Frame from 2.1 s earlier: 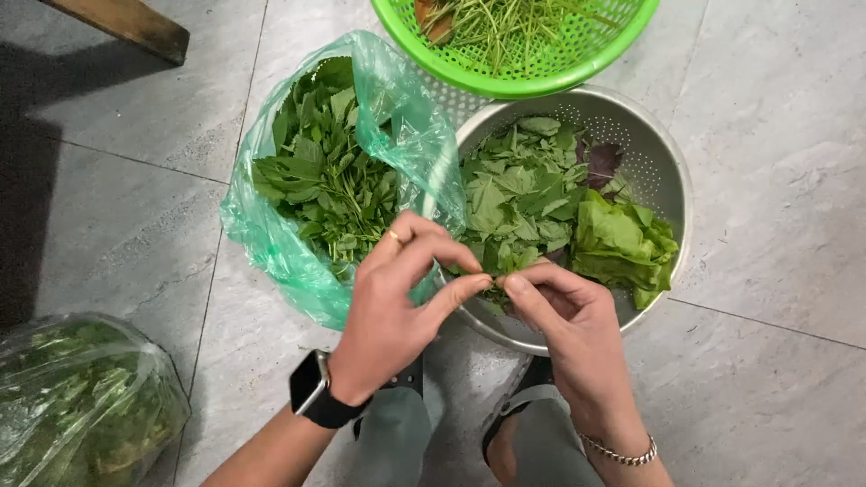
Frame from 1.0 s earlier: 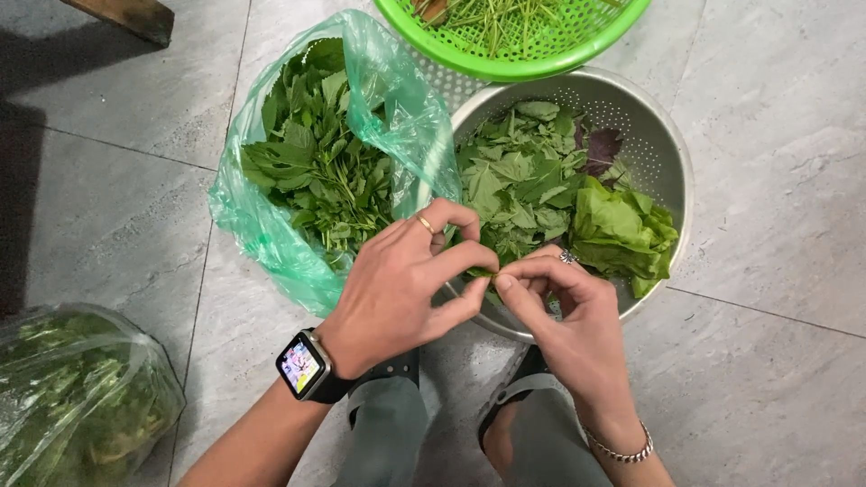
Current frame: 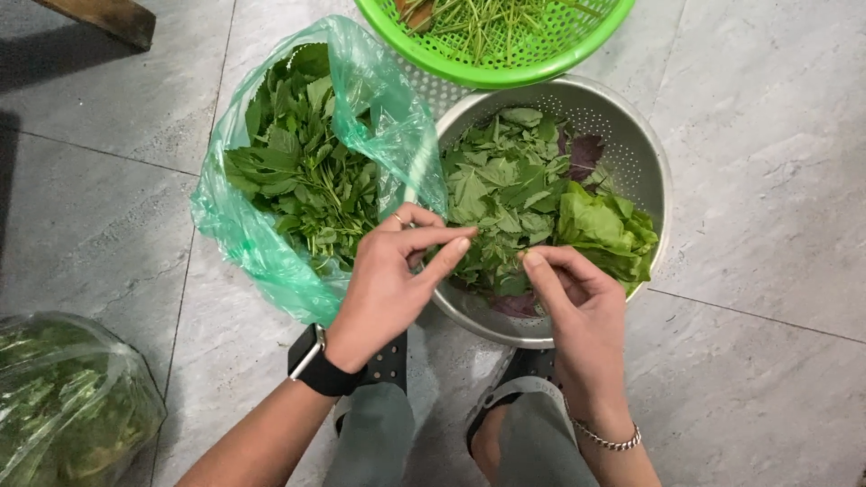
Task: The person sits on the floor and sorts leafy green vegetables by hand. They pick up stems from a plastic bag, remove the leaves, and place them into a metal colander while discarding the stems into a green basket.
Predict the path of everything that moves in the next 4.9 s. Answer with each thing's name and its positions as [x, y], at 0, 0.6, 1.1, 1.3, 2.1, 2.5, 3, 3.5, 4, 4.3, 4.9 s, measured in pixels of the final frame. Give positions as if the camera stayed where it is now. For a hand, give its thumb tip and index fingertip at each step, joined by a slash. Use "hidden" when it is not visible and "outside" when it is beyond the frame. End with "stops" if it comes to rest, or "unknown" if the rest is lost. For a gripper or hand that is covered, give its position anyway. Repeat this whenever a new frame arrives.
green herb sprig: hidden hidden hidden hidden [446, 255] [483, 264] [499, 259] [500, 260] [491, 258] [492, 259] [496, 265]
left hand: [464, 247]/[473, 228] [325, 192]/[346, 198] [349, 238]/[346, 225] [345, 244]/[332, 229] [429, 267]/[419, 264] [466, 277]/[452, 276] [466, 264]/[469, 255] [461, 256]/[466, 245] [483, 266]/[479, 245] [478, 264]/[473, 252] [461, 268]/[486, 259]
right hand: [526, 259]/[520, 255] [599, 32]/outside [430, 293]/[417, 280] [418, 313]/[405, 304] [456, 270]/[448, 265] [480, 273]/[470, 269] [510, 259]/[497, 261] [506, 262]/[490, 265] [491, 273]/[487, 273] [490, 273]/[487, 278] [492, 279]/[486, 266]

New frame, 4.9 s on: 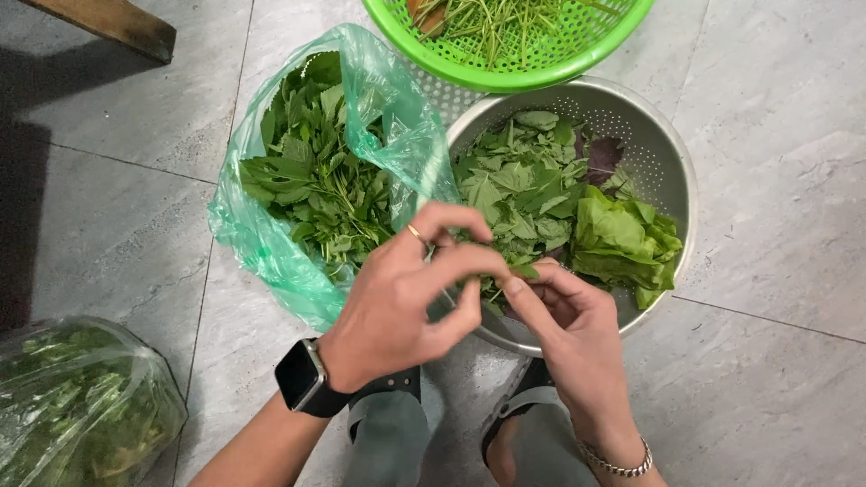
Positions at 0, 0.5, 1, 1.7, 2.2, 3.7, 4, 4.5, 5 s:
green herb sprig: [511, 273] [505, 284] [505, 281] [510, 276] [504, 278] [540, 168] hidden hidden hidden
left hand: [474, 278]/[500, 269] [493, 282]/[491, 269] [491, 274]/[483, 263] [492, 270]/[488, 257] [497, 269]/[502, 262] [348, 228]/[351, 214] [363, 239]/[369, 224] [364, 238]/[369, 231] [367, 249]/[360, 235]
right hand: [507, 288]/[501, 274] [498, 294]/[494, 295] [500, 294]/[493, 293] [516, 282]/[508, 281] [506, 288]/[500, 285] [548, 168]/[554, 129] [578, 32]/[587, 3] [572, 36]/outside [425, 288]/[411, 278]

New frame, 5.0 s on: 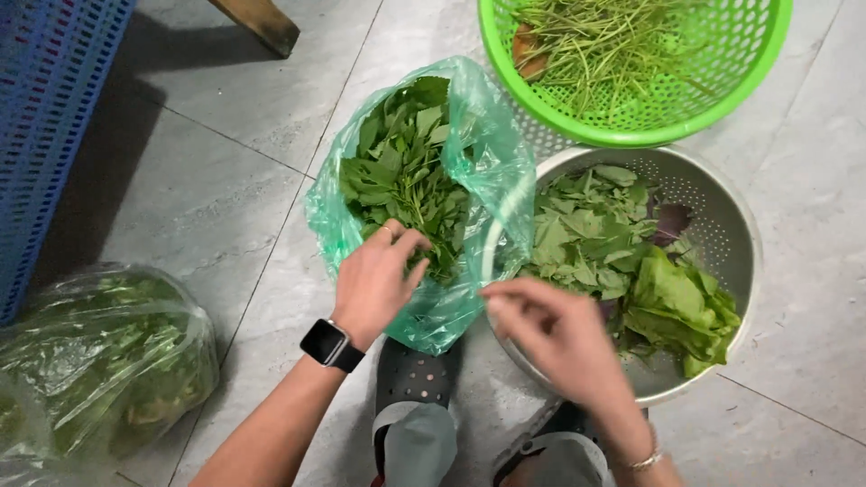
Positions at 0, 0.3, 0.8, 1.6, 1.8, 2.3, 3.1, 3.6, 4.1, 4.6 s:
green herb sprig: hidden hidden [500, 283] [549, 291] [562, 278] hidden hidden hidden hidden hidden
green herb sprig: hidden hidden hidden hidden hidden hidden hidden hidden [416, 255] [436, 246]
left hand: [427, 262]/[423, 247] [431, 252]/[424, 246] [504, 266]/[510, 261] [548, 291]/[547, 281] [556, 267]/[560, 264] [629, 43]/[639, 25] [379, 255]/[375, 253] [380, 276]/[372, 270] [384, 272]/[377, 269] [411, 265]/[406, 254]
right hand: [491, 311]/[477, 298] [457, 343]/[446, 325] [513, 302]/[508, 268] [546, 304]/[546, 301] [561, 299]/[559, 294] [642, 260]/[655, 215] [444, 301]/[443, 288] [428, 264]/[433, 247] [435, 264]/[432, 259] [470, 252]/[471, 241]

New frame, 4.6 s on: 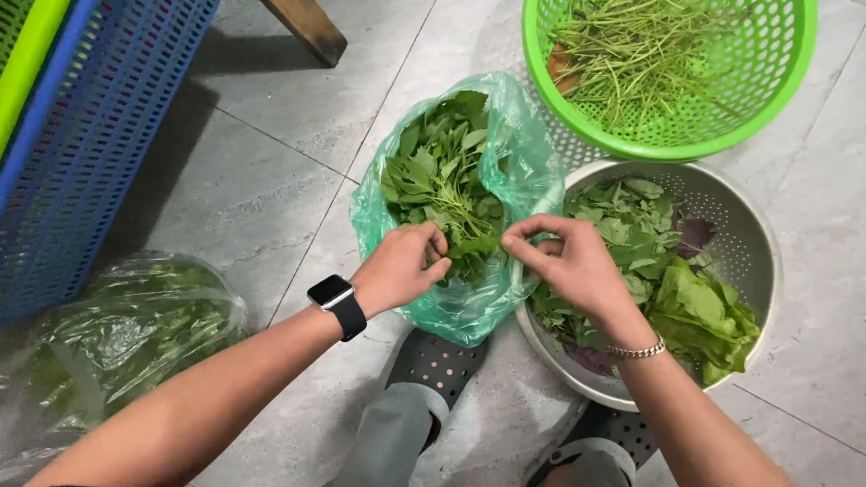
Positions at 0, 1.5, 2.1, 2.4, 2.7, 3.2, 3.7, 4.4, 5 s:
green herb sprig: hidden hidden [478, 270] [503, 272] [523, 270] [564, 296] [604, 313] [609, 328] [620, 322]
left hand: [446, 265]/[442, 254] [436, 271]/[427, 273] [472, 275]/[462, 289] [497, 298]/[488, 304] [500, 298]/[489, 303] [504, 297]/[490, 296] [580, 312]/[580, 284] [612, 327]/[606, 317] [597, 296]/[600, 286]
right hand: [509, 253]/[509, 244] [502, 311]/[497, 296] [507, 301]/[502, 284] [515, 291]/[506, 289] [529, 294]/[527, 291] [579, 308]/[572, 302] [606, 338]/[597, 339] [605, 342]/[599, 341] [630, 330]/[615, 339]

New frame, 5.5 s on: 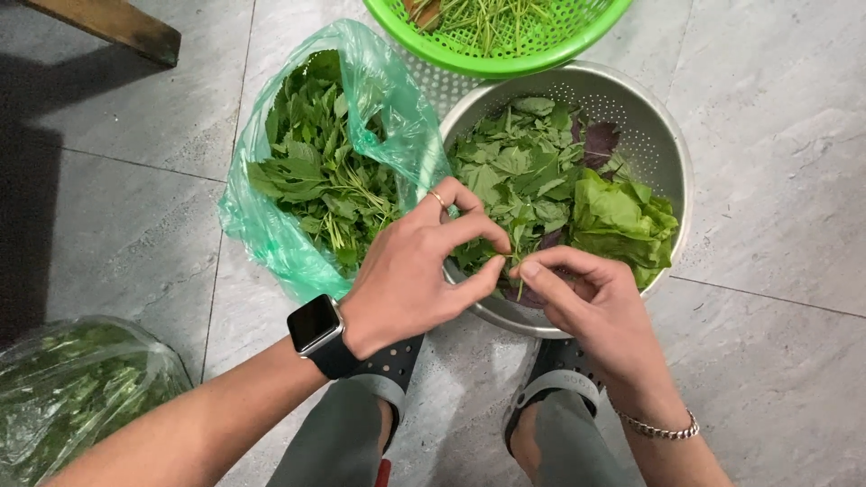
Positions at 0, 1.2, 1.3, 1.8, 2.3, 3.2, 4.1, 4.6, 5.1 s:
green herb sprig: [517, 265] [518, 270] [517, 268] [540, 254] outside hidden hidden hidden hidden
green herb sprig: hidden hidden hidden hidden hidden [380, 242] [482, 234] stops
left hand: [501, 263]/[502, 249] [504, 261]/[504, 243] [502, 262]/[508, 249] [436, 204]/[442, 196] [373, 237]/[367, 238] [381, 226]/[372, 233] [482, 226]/[478, 212] [471, 226]/[477, 206] [477, 235]/[470, 219]
right hand: [522, 268]/[513, 279] [519, 277]/[510, 291] [519, 274]/[509, 285] [545, 248]/[534, 253] outside [456, 258]/[444, 251] [480, 248]/[478, 237] [503, 259]/[497, 250] [504, 260]/[496, 251]

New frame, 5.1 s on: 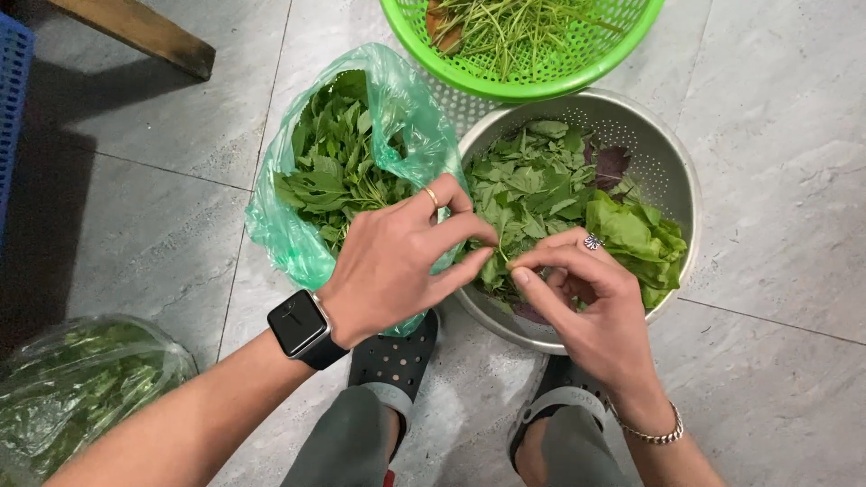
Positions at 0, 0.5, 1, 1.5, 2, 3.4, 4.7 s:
green herb sprig: [502, 254] [503, 257] [499, 262] [511, 254] [514, 254] [530, 252] hidden
left hand: [493, 252]/[487, 237] [491, 253]/[490, 239] [490, 253]/[485, 247] [487, 245]/[489, 237] [501, 261]/[499, 254] [484, 241]/[494, 232] [396, 239]/[392, 232]
right hand: [517, 276]/[510, 268] [518, 281]/[511, 271] [512, 277]/[507, 272] [521, 271]/[516, 263] [522, 265]/[521, 257] [539, 257]/[533, 254] [457, 249]/[451, 229]

